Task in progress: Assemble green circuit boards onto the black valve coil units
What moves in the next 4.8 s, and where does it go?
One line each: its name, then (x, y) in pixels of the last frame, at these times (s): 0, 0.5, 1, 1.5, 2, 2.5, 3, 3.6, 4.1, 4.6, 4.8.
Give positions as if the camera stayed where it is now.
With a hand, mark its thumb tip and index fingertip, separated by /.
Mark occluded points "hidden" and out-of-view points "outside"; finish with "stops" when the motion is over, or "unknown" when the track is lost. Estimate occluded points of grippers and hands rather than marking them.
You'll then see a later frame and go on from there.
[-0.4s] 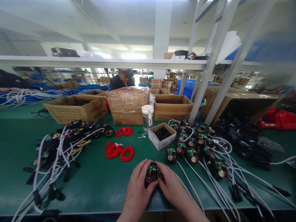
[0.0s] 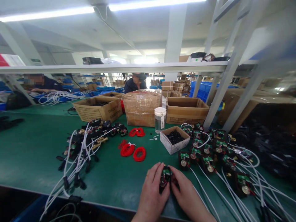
black valve coil unit with green circuit board and white cable: (166, 177) (164, 178) (165, 177) (167, 178) (173, 186) stops
thin red sealing ring: hidden hidden (138, 153) (141, 158) (149, 169) (150, 170) (150, 171) (149, 171) (157, 163) (161, 176) (163, 183)
left hand: (163, 182)/(164, 165) (135, 153)/(137, 153) (140, 146)/(139, 147) (145, 147)/(143, 150) (151, 161)/(148, 162) (151, 161)/(148, 164) (153, 161)/(152, 162) (147, 163)/(148, 168) (128, 148)/(128, 150) (146, 158)/(162, 159) (151, 165)/(170, 172)
right hand: (174, 182)/(167, 168) (175, 182)/(170, 170) (174, 183)/(169, 170) (176, 179)/(170, 168) (156, 160)/(153, 158) (153, 161)/(153, 163) (153, 165)/(155, 167) (153, 165)/(154, 168) (162, 160)/(162, 163) (162, 169)/(164, 172) (166, 170)/(166, 172)

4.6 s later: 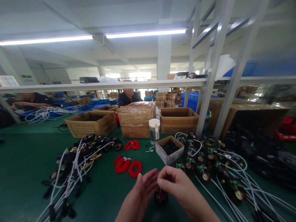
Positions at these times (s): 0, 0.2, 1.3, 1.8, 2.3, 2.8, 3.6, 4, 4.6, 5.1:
thin red sealing ring: (156, 189) (159, 197) (163, 195) (161, 202) (163, 212) (163, 196) (161, 186) stops
left hand: (141, 172)/(157, 171) (146, 178)/(166, 184) (143, 182)/(160, 177) (157, 200)/(161, 193) (160, 214)/(161, 213) (159, 193)/(161, 195) (156, 182)/(156, 181) (155, 183)/(157, 185) (157, 182)/(154, 185) (157, 183)/(153, 187)
right hand: (157, 181)/(159, 185) (161, 183)/(161, 185) (168, 185)/(165, 189) (169, 197)/(167, 200) (170, 209)/(167, 210) (171, 191)/(168, 194) (169, 184)/(167, 187) (169, 184)/(166, 186) (167, 182)/(165, 185) (166, 182)/(165, 184)

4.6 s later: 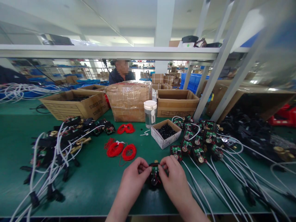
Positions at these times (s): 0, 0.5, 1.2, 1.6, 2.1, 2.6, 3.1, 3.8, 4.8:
right hand: (162, 166)/(161, 169) (161, 166)/(160, 168) (163, 162)/(162, 166) (162, 164)/(160, 166) (161, 163)/(159, 166) (159, 164)/(157, 166) (162, 165)/(159, 167) (165, 176)/(160, 165) (165, 176)/(159, 164)

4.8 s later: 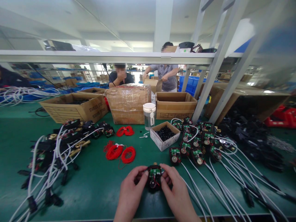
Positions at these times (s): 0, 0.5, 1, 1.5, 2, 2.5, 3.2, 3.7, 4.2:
left hand: (148, 172)/(148, 169) (147, 182)/(148, 170) (147, 187)/(149, 173) (148, 185)/(149, 172) (149, 169)/(150, 163) (152, 167)/(156, 167) (150, 167)/(154, 167) (152, 166)/(154, 166) (151, 169)/(152, 167)
right hand: (164, 178)/(158, 167) (164, 184)/(159, 166) (164, 187)/(159, 166) (161, 188)/(159, 165) (164, 169)/(158, 165) (160, 167)/(158, 171) (163, 164)/(158, 167) (159, 167)/(158, 170) (158, 167)/(158, 171)

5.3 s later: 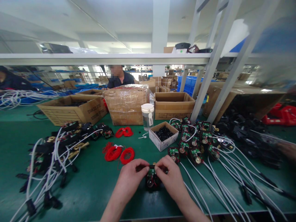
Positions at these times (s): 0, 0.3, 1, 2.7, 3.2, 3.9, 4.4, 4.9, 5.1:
black valve coil unit with green circuit board and white cable: (152, 178) (152, 178) (152, 178) (154, 174) (155, 174) (158, 173) stops
small black part: hidden hidden hidden hidden hidden hidden (168, 156) (166, 170) (165, 171)
left hand: (149, 168)/(150, 167) (147, 169)/(149, 167) (146, 174)/(149, 166) unknown
right hand: (157, 167)/(157, 172) (157, 167)/(156, 171) (160, 173)/(154, 167) (159, 189)/(154, 163) (167, 168)/(160, 151) (156, 131)/(158, 130) (168, 155)/(166, 156) (167, 168)/(164, 166) (165, 170)/(164, 168)

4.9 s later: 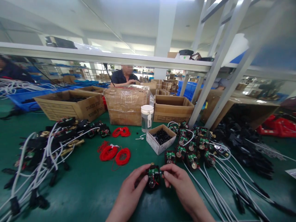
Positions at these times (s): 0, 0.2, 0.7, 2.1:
right hand: (163, 171)/(161, 170) (161, 173)/(160, 172) (159, 177)/(157, 178) (161, 180)/(157, 181)

